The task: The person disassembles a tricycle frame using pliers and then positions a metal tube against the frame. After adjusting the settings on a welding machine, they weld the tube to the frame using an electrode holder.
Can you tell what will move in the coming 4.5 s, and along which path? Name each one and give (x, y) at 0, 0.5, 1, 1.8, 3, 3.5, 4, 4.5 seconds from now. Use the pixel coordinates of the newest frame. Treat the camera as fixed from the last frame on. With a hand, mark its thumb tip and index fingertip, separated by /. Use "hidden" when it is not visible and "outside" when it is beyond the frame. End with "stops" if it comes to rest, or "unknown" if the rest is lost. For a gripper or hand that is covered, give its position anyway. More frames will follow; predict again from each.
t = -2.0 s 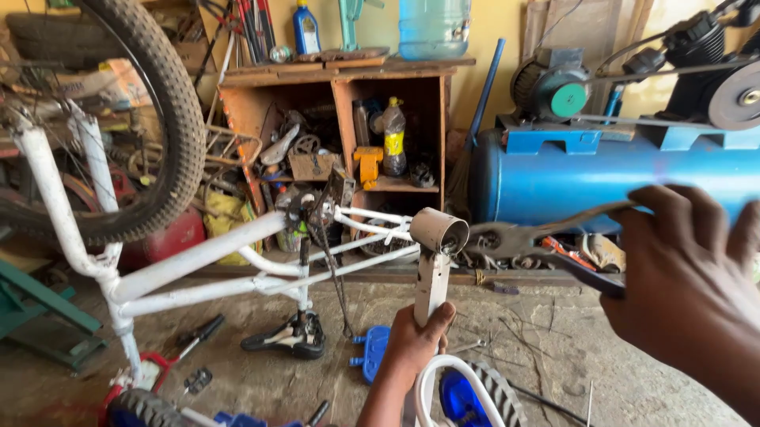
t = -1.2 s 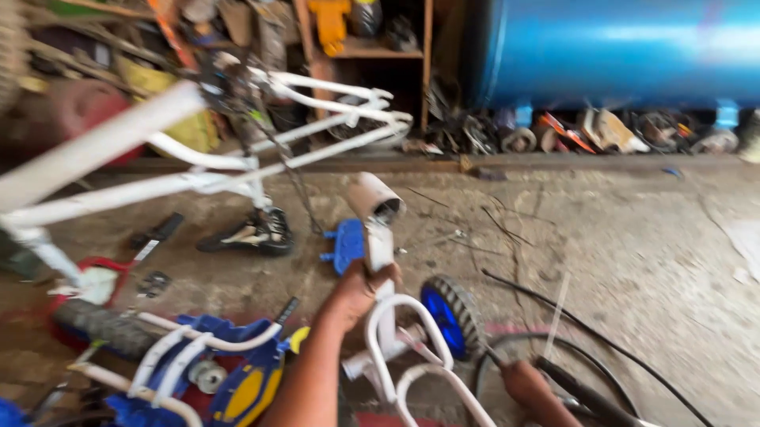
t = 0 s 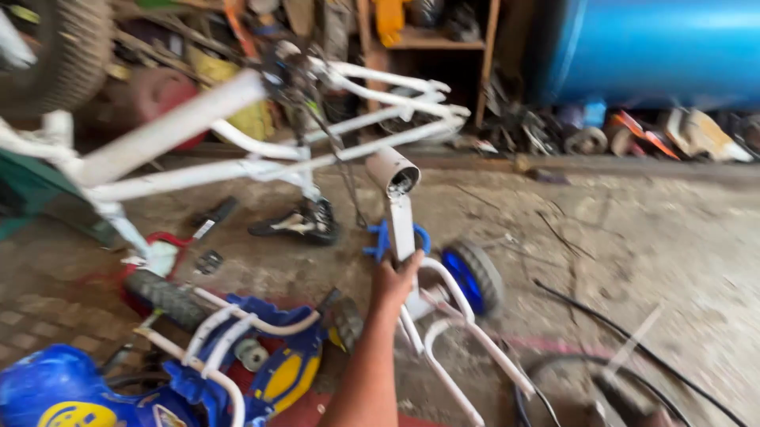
white tricycle frame with blue wheels: (413, 285) (419, 274) (416, 267) (407, 267) (418, 267) stops
black electrode holder with welding rod: (617, 401) (685, 282) (594, 404) (598, 388) stops
black welding ground cable: (600, 320) (600, 320) (600, 320) (595, 300) (655, 301) (652, 289) (654, 289) (637, 304)
left hand: (420, 254)/(410, 256) (423, 240)/(404, 240) (409, 228)/(393, 238) (397, 225)/(375, 229) (401, 227)/(379, 228) (398, 230)/(374, 235) (399, 230)/(375, 234) (406, 230)/(384, 235)
right hand: (625, 397)/(636, 387) (679, 321)/(709, 298) (594, 416)/(596, 399) (571, 304)/(565, 302) (634, 317)/(633, 307) (636, 304)/(638, 295) (637, 304)/(638, 297) (618, 316)/(618, 310)

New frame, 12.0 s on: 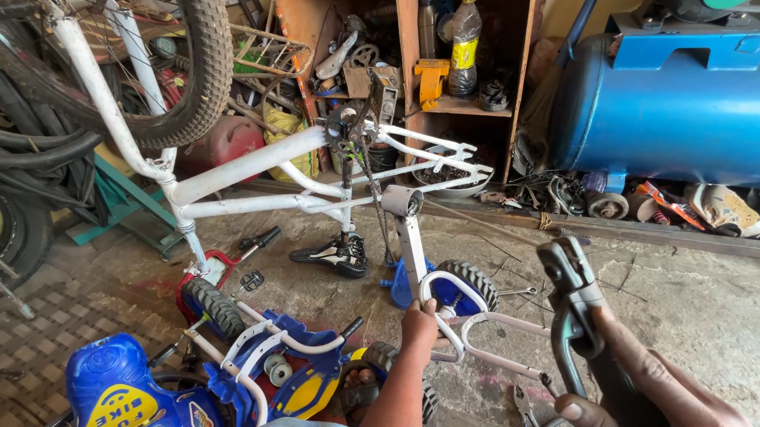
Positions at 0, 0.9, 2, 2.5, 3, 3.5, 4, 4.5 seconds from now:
white tricycle frame with blue wheels: (430, 302) (430, 302) (440, 312) (443, 305) stops
black electrode holder with welding rod: (590, 332) (588, 331) (708, 343) (649, 418) (635, 402) (683, 381) (677, 383) (673, 382)
black welding ground cable: (553, 391) (553, 391) (553, 391) (553, 391) (636, 388) (666, 350) (669, 352) (665, 346)
right hand: (606, 388)/(640, 310) (563, 388)/(597, 306) (691, 374)/outside (630, 424)/(624, 400) (602, 395)/(602, 395) (642, 361)/(655, 371) (635, 364)/(650, 371) (631, 362)/(643, 368)

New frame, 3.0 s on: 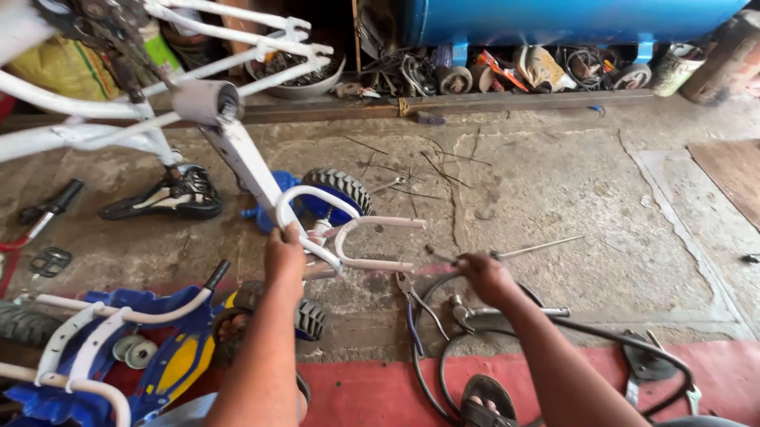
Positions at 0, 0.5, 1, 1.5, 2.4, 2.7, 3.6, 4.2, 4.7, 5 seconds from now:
black electrode holder with welding rod: (484, 263) (516, 235) (512, 239) (509, 239) (515, 244) (531, 246) (522, 252) (513, 250) (503, 256) (503, 254)
black welding ground cable: (477, 268) (496, 228) (499, 231) (494, 223) (507, 226) (496, 234) hidden hidden (333, 297) (348, 285)
right hand: (460, 267)/(461, 266) (486, 229)/(496, 234) (481, 233)/(493, 236) (478, 233)/(487, 234) (483, 238)/(488, 234) (489, 240)/(501, 240) (473, 258)/(481, 256) (460, 266)/(469, 271) (443, 267)/(437, 255) (441, 264)/(445, 263)

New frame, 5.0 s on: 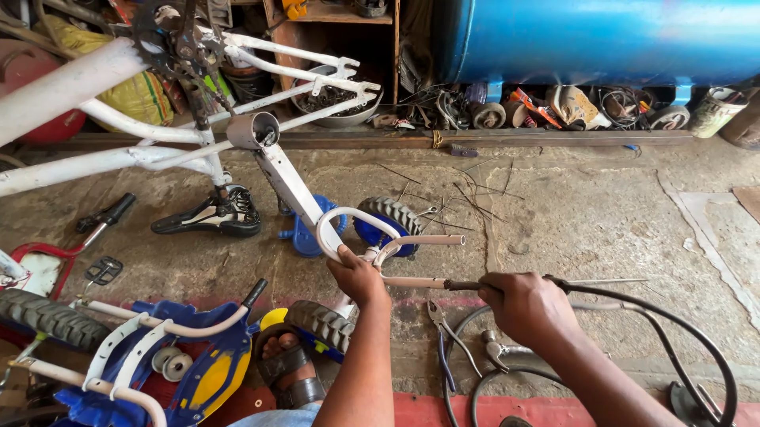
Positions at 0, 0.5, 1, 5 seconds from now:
black welding ground cable: (489, 286) (502, 282) (521, 276) (614, 318)
left hand: (342, 248)/(345, 246) (354, 249)/(357, 244) (361, 249)/(361, 245) (346, 234)/(304, 231)
right hand: (480, 290)/(483, 289) (494, 287)/(498, 290) (497, 290)/(497, 280) unknown

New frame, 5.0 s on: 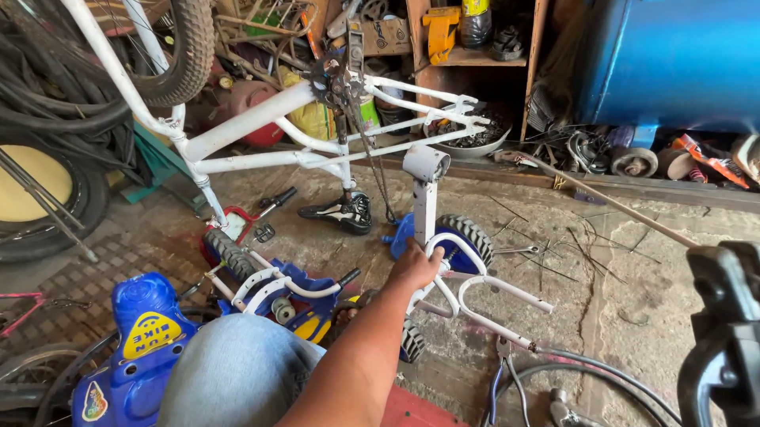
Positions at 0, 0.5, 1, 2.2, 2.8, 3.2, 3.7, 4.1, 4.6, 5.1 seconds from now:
black electrode holder with welding rod: hidden (634, 327) (624, 319) (616, 317) (612, 317) (652, 326) (616, 324) (606, 325) (606, 325) (613, 325)
left hand: (440, 249)/(407, 239) (437, 245)/(406, 236) (438, 245)/(407, 237) (440, 247)/(415, 242) (440, 254)/(426, 238) (443, 249)/(413, 242) (448, 250)/(417, 246) stops

